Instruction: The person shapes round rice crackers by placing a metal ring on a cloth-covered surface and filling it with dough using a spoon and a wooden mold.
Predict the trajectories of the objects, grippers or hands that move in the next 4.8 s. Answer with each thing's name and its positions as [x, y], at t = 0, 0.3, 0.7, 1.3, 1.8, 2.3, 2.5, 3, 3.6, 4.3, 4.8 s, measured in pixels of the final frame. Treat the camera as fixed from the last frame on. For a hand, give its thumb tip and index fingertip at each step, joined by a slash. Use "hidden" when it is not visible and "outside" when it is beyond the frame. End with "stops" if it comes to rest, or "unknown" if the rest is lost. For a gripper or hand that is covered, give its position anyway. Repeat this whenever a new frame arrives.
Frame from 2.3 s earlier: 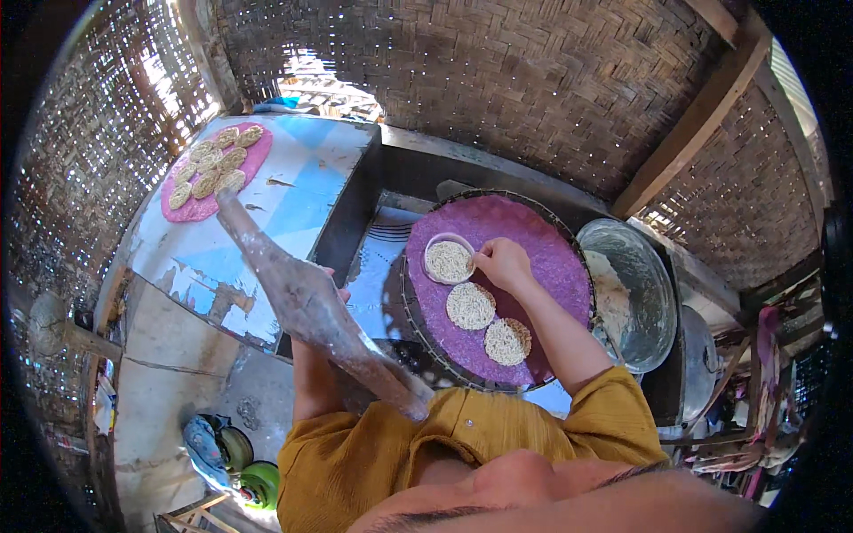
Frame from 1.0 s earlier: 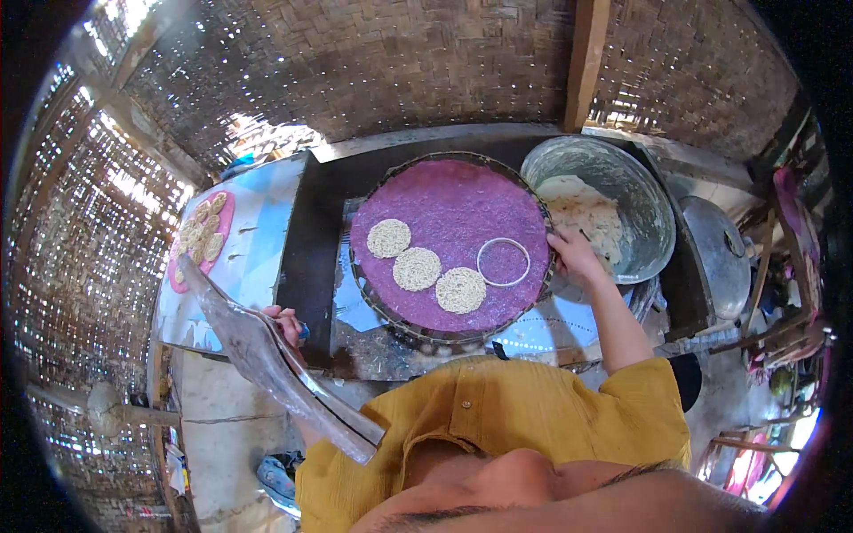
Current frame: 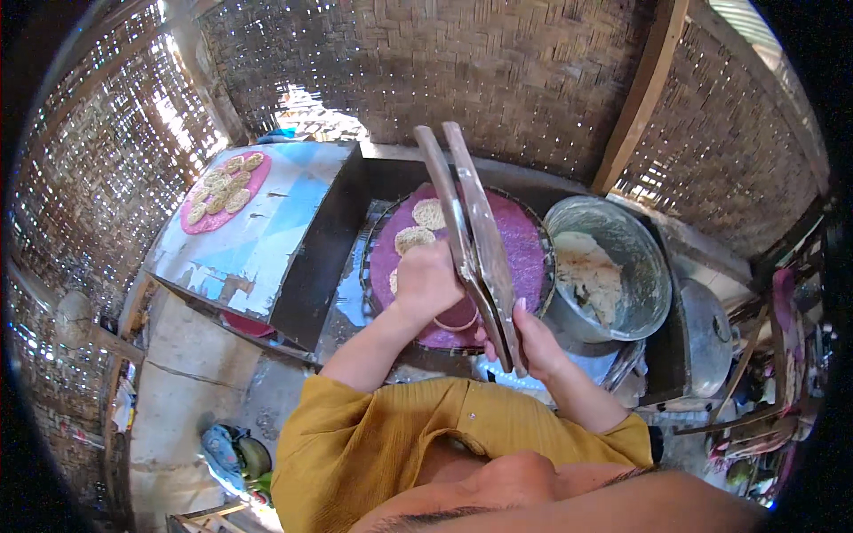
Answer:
wooden press half with blue can barrel: [467, 266] [487, 276] [485, 288] [460, 278] [468, 273] [500, 269] [542, 257] [574, 281] [550, 189] [445, 215] [489, 221]
wooden press half with white plunger: [490, 253] [507, 260] [495, 268] [470, 261] [485, 261] [521, 252] [561, 232] [660, 285] [620, 216] [520, 287] [557, 282]
wooden-handled dough spoon: hidden hidden hidden hidden hidden hidden hidden hidden [622, 286] [633, 288] [629, 315]
left hand: [464, 269]/[449, 257] [407, 184]/[451, 179] [377, 196]/[413, 181] [365, 174]/[399, 170] [441, 245]/[456, 253] [501, 276]/[488, 261] [534, 277]/[526, 264] [547, 297]/[558, 277] [573, 214]/[568, 191] [452, 247]/[451, 221] [507, 263]/[496, 230]
right hand: [521, 301]/[484, 330] [547, 290]/[520, 321] [540, 278]/[537, 317] [508, 292]/[512, 313] [523, 298]/[520, 318] [554, 306]/[531, 313] [578, 266]/[580, 244] [660, 275]/[679, 220] [637, 252]/[636, 238] [648, 296]/[643, 291] [643, 316]/[639, 316]

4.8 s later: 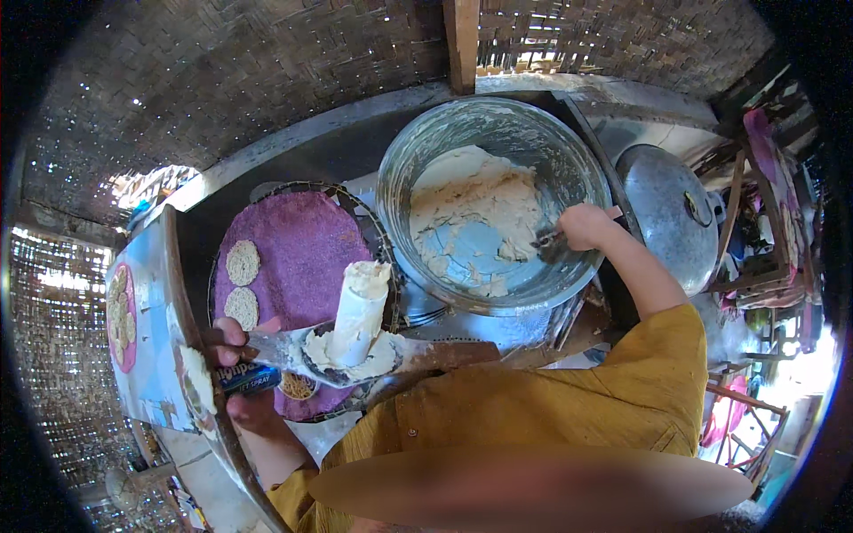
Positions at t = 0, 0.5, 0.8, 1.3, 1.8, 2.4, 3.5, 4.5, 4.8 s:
wooden press half with blue can barrel: [200, 381] [373, 265] [414, 264] [362, 227] [350, 215] [405, 216] [367, 202] [407, 189] [381, 182]
wooden press half with white plunger: [349, 354] [409, 320] [443, 323] [421, 315] [420, 302] [438, 307] [424, 285] [453, 271] [437, 263]
wooden-handled dough spoon: [556, 235] [564, 213] [547, 237] [500, 251] [471, 225] [492, 200] [505, 226] [490, 186] [488, 263]
left hand: [240, 421]/[226, 359] [396, 289]/[375, 237] [436, 290]/[411, 226] [384, 228]/[388, 190] [377, 217]/[390, 186] [430, 250]/[420, 204] [401, 224]/[391, 187] [415, 211]/[404, 193] [399, 207]/[394, 186]
right hand: [574, 235]/[569, 233] [611, 217]/[584, 221] [583, 231]/[570, 196] [566, 220]/[570, 200] [518, 222]/[520, 197] [460, 249]/[457, 237] [536, 209]/[539, 188] [512, 212]/[526, 196] [509, 271]/[516, 250]

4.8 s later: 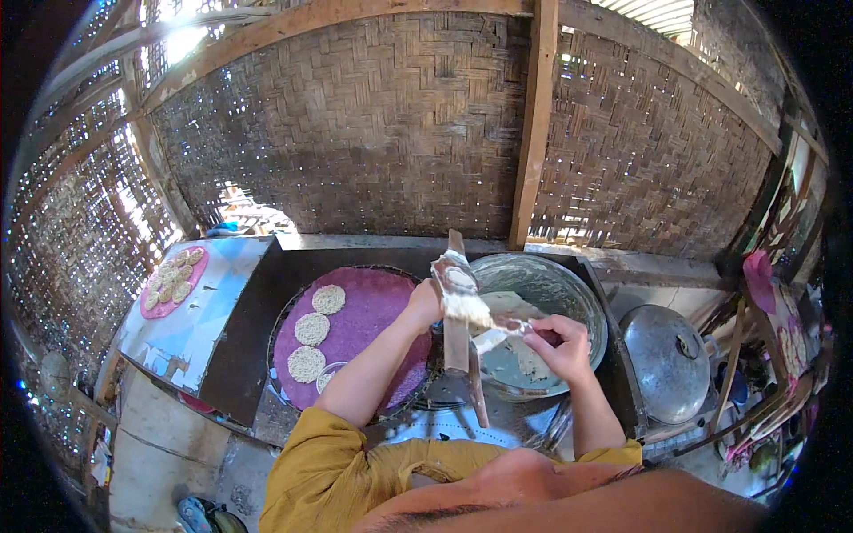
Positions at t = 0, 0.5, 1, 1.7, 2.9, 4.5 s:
wooden press half with blue can barrel: [456, 282] [452, 284] [409, 271] [376, 274] [288, 291] [310, 341]
wooden press half with white plunger: [475, 349] [466, 350] [458, 352] [423, 372] [393, 289] [331, 323]
wooden-handled dough spoon: [516, 326] [530, 305] [552, 286] [495, 363] [539, 345] hidden
left hand: [462, 301]/[462, 289] [452, 276]/[466, 279] [445, 294]/[445, 279] [377, 300]/[387, 295] [336, 292]/[321, 262] [313, 333]/[335, 328]
right hand: [528, 335]/[534, 323] [542, 322]/[548, 313] [557, 304]/[560, 299] [511, 371]/[516, 358] [542, 349]/[549, 341] [337, 409]/[356, 334]

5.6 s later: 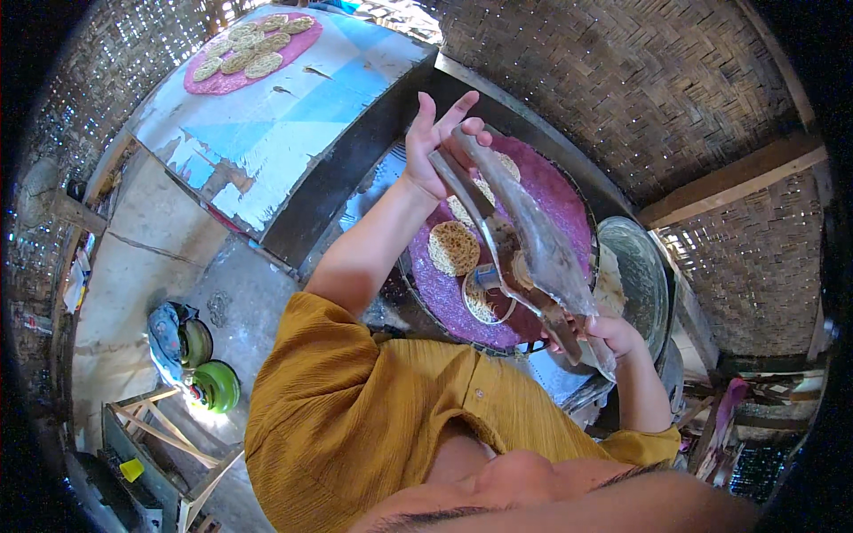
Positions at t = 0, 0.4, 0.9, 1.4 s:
wooden press half with blue can barrel: [507, 261] [534, 278] [509, 275] [547, 254]
wooden press half with white plunger: [546, 253] [565, 267] [537, 269] [590, 254]
left hand: [419, 94]/[476, 95] [455, 116]/[499, 126] [431, 112]/[474, 123] [489, 178]/[534, 177]
right hand: [593, 324]/[551, 319] [606, 345]/[574, 338] [577, 349]/[554, 341] [607, 348]/[573, 305]

